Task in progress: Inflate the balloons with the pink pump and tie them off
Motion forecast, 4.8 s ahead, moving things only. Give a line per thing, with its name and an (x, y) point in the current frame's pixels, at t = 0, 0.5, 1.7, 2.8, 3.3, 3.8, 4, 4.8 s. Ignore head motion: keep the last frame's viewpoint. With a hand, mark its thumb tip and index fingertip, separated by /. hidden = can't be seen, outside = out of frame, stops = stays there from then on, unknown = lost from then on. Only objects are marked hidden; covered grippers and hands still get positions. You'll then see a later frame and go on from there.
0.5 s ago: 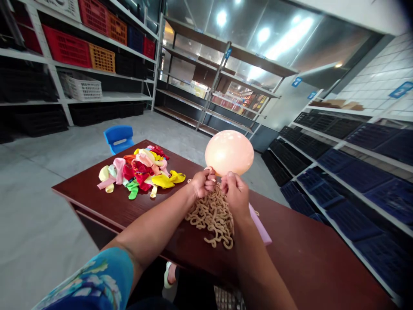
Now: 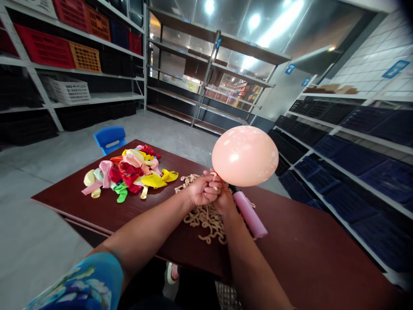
peach balloon: (245, 156) (231, 153) (222, 161) (224, 157) (226, 155) (220, 159) (217, 162) (217, 153)
beige string piece: (214, 175) (212, 177) (214, 183) (215, 178) (217, 179) (226, 183) (228, 184) (223, 167)
left hand: (219, 179)/(215, 180) (214, 175)/(212, 179) (214, 182)/(212, 186) (215, 177)/(215, 183) (216, 176)/(216, 183) (223, 186)/(218, 193) (224, 191)/(218, 197) (216, 183)/(215, 181)

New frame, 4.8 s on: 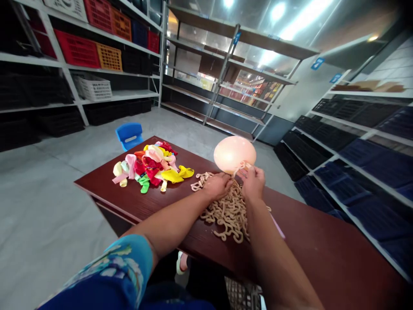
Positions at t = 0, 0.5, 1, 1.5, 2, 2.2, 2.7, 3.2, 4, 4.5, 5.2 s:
peach balloon: (235, 153) (215, 154) hidden hidden hidden hidden hidden hidden hidden hidden hidden
yellow balloon with bear print: (186, 172) (186, 172) (189, 163) (211, 161) (199, 160) (194, 160) (193, 161) (193, 160) (192, 169) (196, 165) (184, 135)
pink hand pump: (278, 227) (278, 227) (278, 227) (271, 220) (265, 214) (262, 210) (239, 189) (239, 189) (236, 188) (235, 187) (248, 185)
right hand: (250, 165)/(251, 167) (198, 160)/(200, 161) (191, 157)/(192, 158) (219, 161)/(215, 159) (258, 191)/(262, 192) (254, 209)/(261, 205) (237, 197)/(238, 181) (238, 198)/(239, 185) (233, 196)/(237, 183) (233, 196)/(240, 183) (249, 193)/(254, 188)

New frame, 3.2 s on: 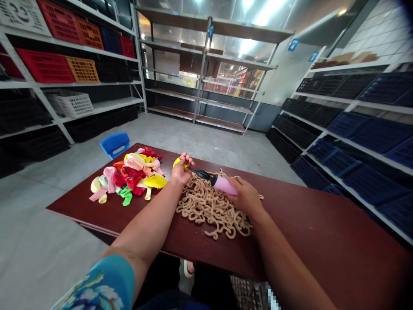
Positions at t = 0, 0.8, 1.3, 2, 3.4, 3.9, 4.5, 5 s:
yellow balloon with bear print: (177, 162) (176, 171) (179, 167) (160, 138) (149, 143) (161, 145) (149, 145) (159, 143)
pink hand pump: (223, 184) (219, 184) (219, 182) (232, 178) (231, 176) (225, 179) (237, 180) (226, 178)
left hand: (185, 156)/(185, 154) (186, 155)/(194, 159) (188, 154)/(195, 155) (182, 140)/(188, 141) (178, 140)/(183, 141) (190, 146)/(195, 147) (179, 145)/(184, 146) (189, 146)/(194, 147)
right hand: (227, 193)/(227, 179) (222, 192)/(224, 177) (222, 191)/(227, 176) (238, 186)/(242, 179) (242, 183)/(242, 179) (235, 186)/(237, 182) (248, 186)/(249, 181) (236, 185)/(238, 180)

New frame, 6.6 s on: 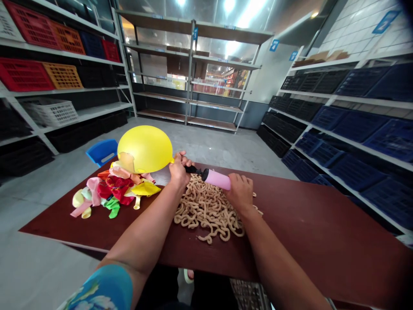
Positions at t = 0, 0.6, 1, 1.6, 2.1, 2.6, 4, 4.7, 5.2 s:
yellow balloon with bear print: (145, 150) (135, 157) (148, 150) (142, 152) (130, 148) (150, 151) (134, 148) (128, 145) (152, 151)
pink hand pump: (216, 179) (226, 180) (216, 179) (219, 180) (227, 181) (217, 181) (226, 181) (228, 181) (219, 181)
left hand: (179, 151)/(184, 153) (170, 150)/(175, 151) (180, 151)/(185, 153) (178, 153)/(183, 154) (169, 150)/(173, 151) (184, 155)/(188, 156) (172, 152)/(175, 153) (169, 150)/(172, 151) (186, 155)/(190, 157)
right hand: (228, 185)/(230, 180) (239, 185)/(238, 180) (228, 186)/(229, 180) (232, 186)/(231, 180) (239, 186)/(238, 180) (229, 188)/(229, 181) (240, 188)/(238, 182) (240, 188)/(239, 183) (231, 189)/(230, 181)

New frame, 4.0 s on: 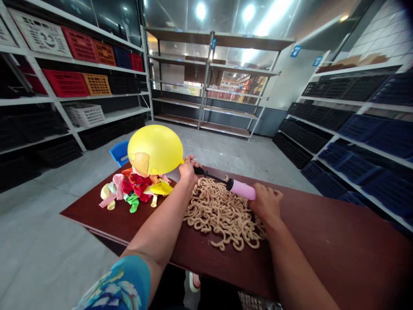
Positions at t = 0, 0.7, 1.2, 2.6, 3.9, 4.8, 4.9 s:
yellow balloon with bear print: (156, 150) (151, 146) (171, 153) (171, 151) (306, 177) (211, 143) (194, 154)
pink hand pump: (241, 189) (243, 188) (234, 187) (267, 200) (287, 224) stops
left hand: (188, 155)/(191, 156) (186, 153)/(189, 154) (202, 159)/(206, 162) (203, 162)/(207, 165) (247, 192)/(240, 197) (213, 162)/(212, 165) (211, 162)/(211, 165)
right hand: (255, 197)/(254, 191) (255, 197)/(255, 191) (246, 197)/(245, 188) (247, 193)/(250, 185) (244, 188)/(235, 183) (223, 207)/(215, 206) (222, 209)/(213, 210)

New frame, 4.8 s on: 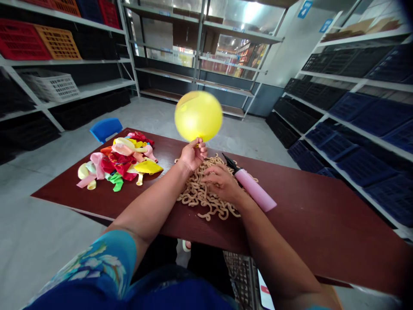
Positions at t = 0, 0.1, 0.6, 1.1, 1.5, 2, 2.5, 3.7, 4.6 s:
yellow balloon with bear print: (199, 116) (180, 129) (206, 117) (216, 116) (230, 136) (231, 135) hidden (256, 124) (228, 136)
beige string piece: hidden hidden hidden (248, 156) (220, 163) (221, 158) (185, 130) (216, 153) (217, 158)
left hand: (201, 138)/(200, 141) (199, 138)/(199, 141) (200, 140)/(200, 143) (214, 144)/(216, 148) (223, 156)/(224, 162) (214, 151)/(213, 156) unknown
right hand: (210, 182)/(202, 182) (209, 185)/(200, 186) (209, 183)/(204, 183) (241, 160)/(239, 159) (226, 167)/(221, 164) (231, 163)/(230, 161) (194, 121)/(189, 112) (218, 156)/(217, 156) (220, 159)/(220, 156)

